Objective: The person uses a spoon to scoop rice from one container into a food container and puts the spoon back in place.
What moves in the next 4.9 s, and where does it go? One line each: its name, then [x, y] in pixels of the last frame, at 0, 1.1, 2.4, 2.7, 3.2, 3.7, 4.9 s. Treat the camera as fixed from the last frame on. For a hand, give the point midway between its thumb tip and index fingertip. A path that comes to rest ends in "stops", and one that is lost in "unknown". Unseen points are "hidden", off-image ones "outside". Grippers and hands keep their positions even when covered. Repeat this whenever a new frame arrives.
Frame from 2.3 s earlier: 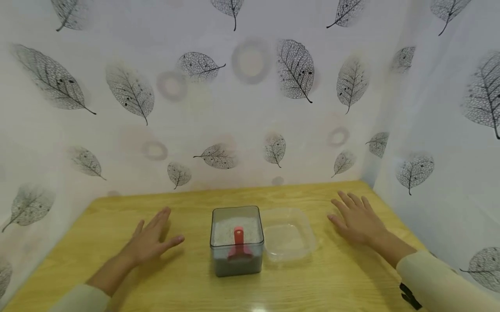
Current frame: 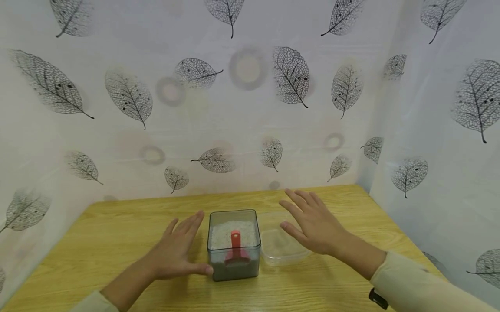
red plastic scoop: [237, 249] [237, 249] [236, 248] [235, 244] [235, 232] [242, 228] [245, 232]
left hand: [207, 239] [221, 243] [225, 245] stops
right hand: [281, 214] [250, 225] [233, 236] [231, 229] [233, 210] [244, 205] [255, 222]

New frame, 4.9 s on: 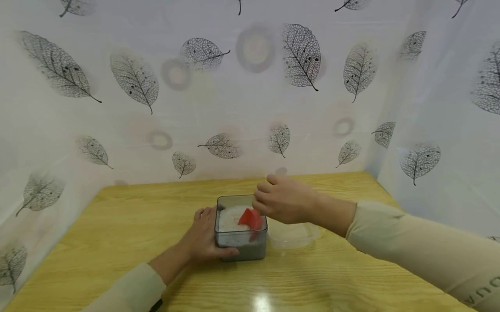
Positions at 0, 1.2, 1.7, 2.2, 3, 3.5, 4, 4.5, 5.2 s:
red plastic scoop: [252, 218] [252, 217] [248, 215] [247, 215] [262, 196] [290, 192] [301, 205] [304, 209] [306, 207]
right hand: [262, 207] [261, 217] [256, 215] [258, 213] [279, 195] [306, 192] [315, 203] [317, 208] [320, 204]

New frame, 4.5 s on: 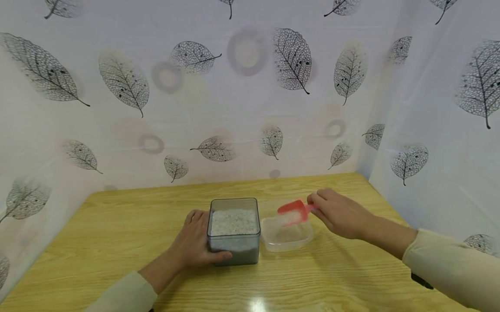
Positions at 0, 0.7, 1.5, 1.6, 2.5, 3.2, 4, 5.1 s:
red plastic scoop: [298, 211] [299, 210] [281, 187] [276, 186] [249, 201] [238, 206] [236, 212] [238, 219]
right hand: [310, 210] [313, 206] [297, 184] [293, 183] [264, 196] [253, 199] [249, 203] [247, 214]

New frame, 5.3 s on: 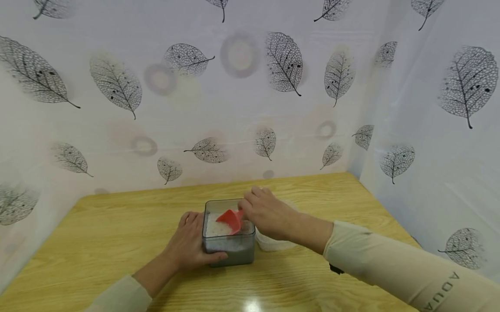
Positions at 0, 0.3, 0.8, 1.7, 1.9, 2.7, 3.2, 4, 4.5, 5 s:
red plastic scoop: [233, 219] [234, 219] [235, 217] [251, 195] [260, 194] [300, 208] [309, 211] [303, 198] [280, 186] [249, 193]
right hand: [242, 216] [243, 216] [247, 213] [269, 194] [279, 192] [314, 205] [323, 207] [317, 194] [295, 182] [263, 192]

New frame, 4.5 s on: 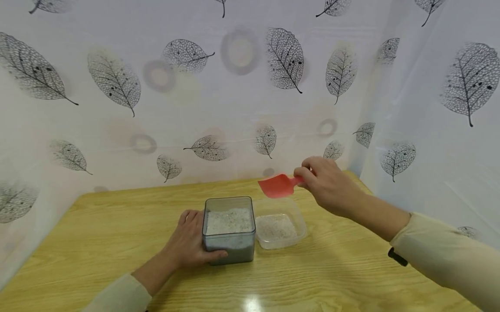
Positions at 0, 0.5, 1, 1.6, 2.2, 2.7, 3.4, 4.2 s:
red plastic scoop: [281, 185] [250, 192] [234, 203] [230, 213] [237, 215] [241, 216] [240, 217] [245, 203]
right hand: [296, 181] [264, 190] [244, 201] [239, 208] [245, 210] [246, 209] [246, 213] [261, 199]

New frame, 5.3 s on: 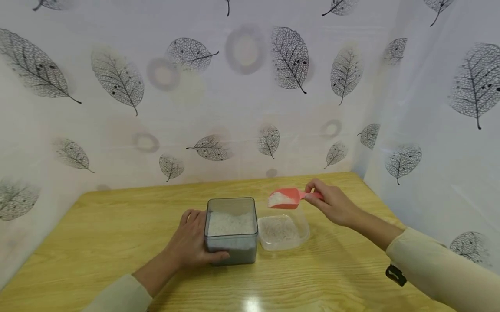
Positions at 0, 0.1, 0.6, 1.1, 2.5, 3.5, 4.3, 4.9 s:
red plastic scoop: [291, 198] [293, 200] [301, 204] [308, 201] [242, 210] [233, 221] [236, 218] [243, 204]
right hand: [305, 197] [306, 198] [310, 202] [315, 199] [252, 207] [239, 224] [245, 217] [257, 201]

